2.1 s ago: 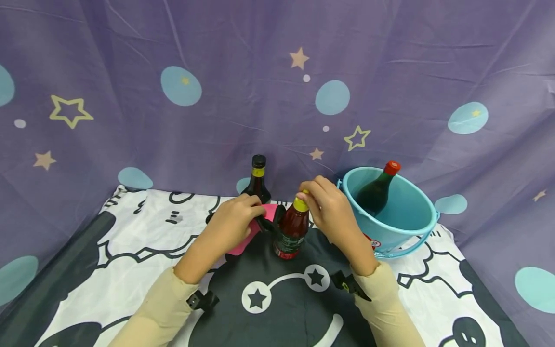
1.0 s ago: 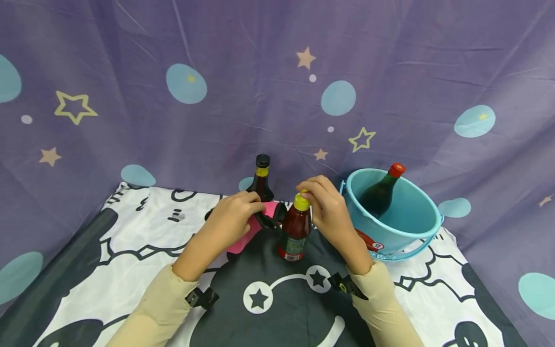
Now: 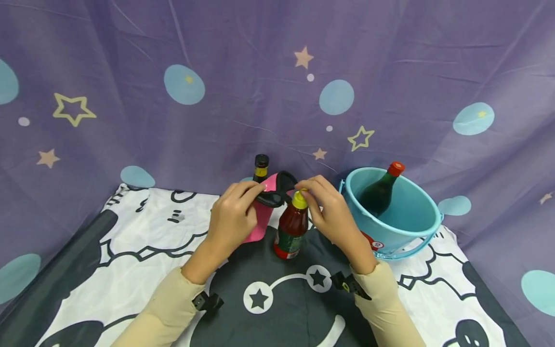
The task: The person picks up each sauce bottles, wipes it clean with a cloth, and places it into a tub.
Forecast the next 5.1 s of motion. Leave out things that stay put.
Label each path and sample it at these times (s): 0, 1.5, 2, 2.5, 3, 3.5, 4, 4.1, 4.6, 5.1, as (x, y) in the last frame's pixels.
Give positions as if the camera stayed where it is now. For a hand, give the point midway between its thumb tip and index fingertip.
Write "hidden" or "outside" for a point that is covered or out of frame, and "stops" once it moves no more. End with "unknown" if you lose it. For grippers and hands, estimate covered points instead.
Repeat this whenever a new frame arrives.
pink and dark gray cloth: (266, 205) (284, 200) (284, 200) (284, 200) (282, 203) (280, 208) (279, 211) (278, 212) (276, 216) (274, 222)
left hand: (252, 195) (283, 214) (283, 216) (281, 215) (279, 218) (275, 222) (274, 226) (274, 226) (273, 229) (271, 234)

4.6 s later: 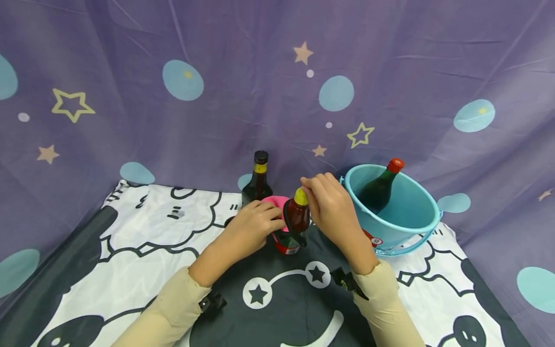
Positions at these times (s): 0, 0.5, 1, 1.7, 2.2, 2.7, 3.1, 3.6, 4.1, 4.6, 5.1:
pink and dark gray cloth: (275, 213) (273, 219) (268, 229) (260, 231) (260, 227) (271, 202) (283, 204) stops
left hand: (272, 225) (270, 231) (267, 238) (267, 247) (257, 226) (261, 198) (279, 213) (279, 216) stops

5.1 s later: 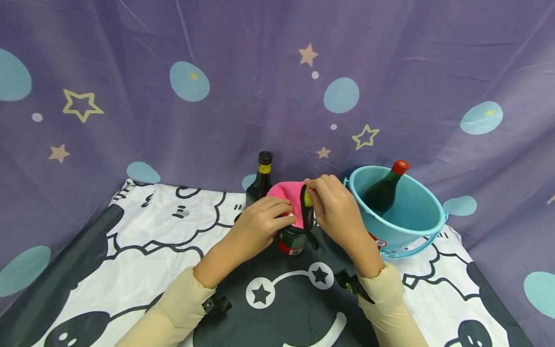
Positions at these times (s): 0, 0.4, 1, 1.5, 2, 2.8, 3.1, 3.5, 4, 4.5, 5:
pink and dark gray cloth: (287, 202) (286, 204) (284, 208) (283, 210) (281, 211) (274, 220) (271, 224) (264, 228) (262, 229) (263, 230) (272, 205)
left hand: (282, 219) (280, 220) (277, 222) (275, 223) (274, 223) (272, 232) (270, 238) (269, 243) (269, 237) (263, 225) (259, 196)

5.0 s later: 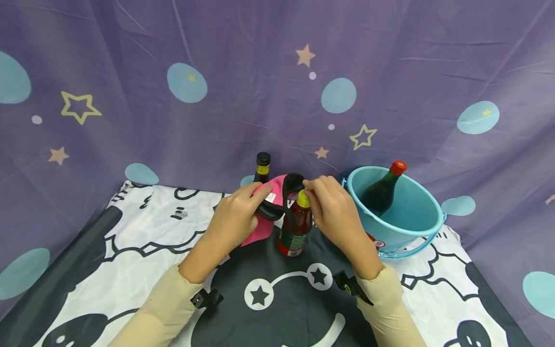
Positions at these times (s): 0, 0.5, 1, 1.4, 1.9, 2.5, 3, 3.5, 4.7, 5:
pink and dark gray cloth: (270, 206) (284, 202) (280, 201) (280, 202) (277, 203) (277, 204) (274, 206) (274, 210) stops
left hand: (257, 198) (279, 210) (285, 211) (284, 211) (282, 213) (280, 214) (278, 216) (276, 218) (275, 223) (274, 223)

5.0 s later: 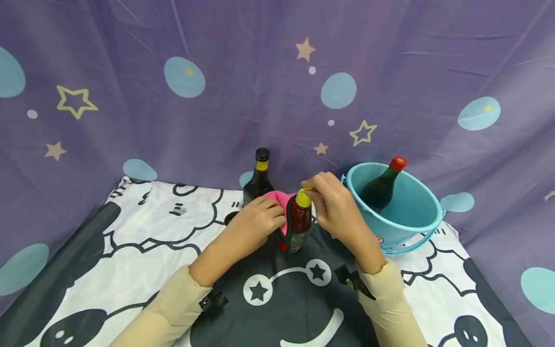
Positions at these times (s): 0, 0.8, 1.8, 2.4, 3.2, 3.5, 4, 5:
pink and dark gray cloth: (273, 211) (266, 221) (261, 228) (263, 212) (284, 202) stops
left hand: (273, 220) (272, 225) (266, 237) (256, 202) (277, 209) (280, 210) (281, 210) (283, 213)

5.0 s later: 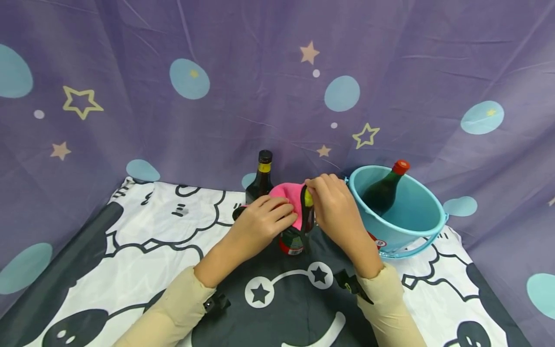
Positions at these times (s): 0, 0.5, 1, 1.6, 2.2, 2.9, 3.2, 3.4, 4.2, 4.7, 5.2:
pink and dark gray cloth: (284, 205) (282, 207) (279, 210) (275, 215) (270, 220) (266, 225) (266, 226) (266, 226) (267, 215) (277, 201) (285, 206)
left hand: (286, 215) (285, 216) (282, 218) (279, 222) (277, 227) (272, 232) (272, 233) (272, 233) (267, 214) (265, 198) (282, 208)

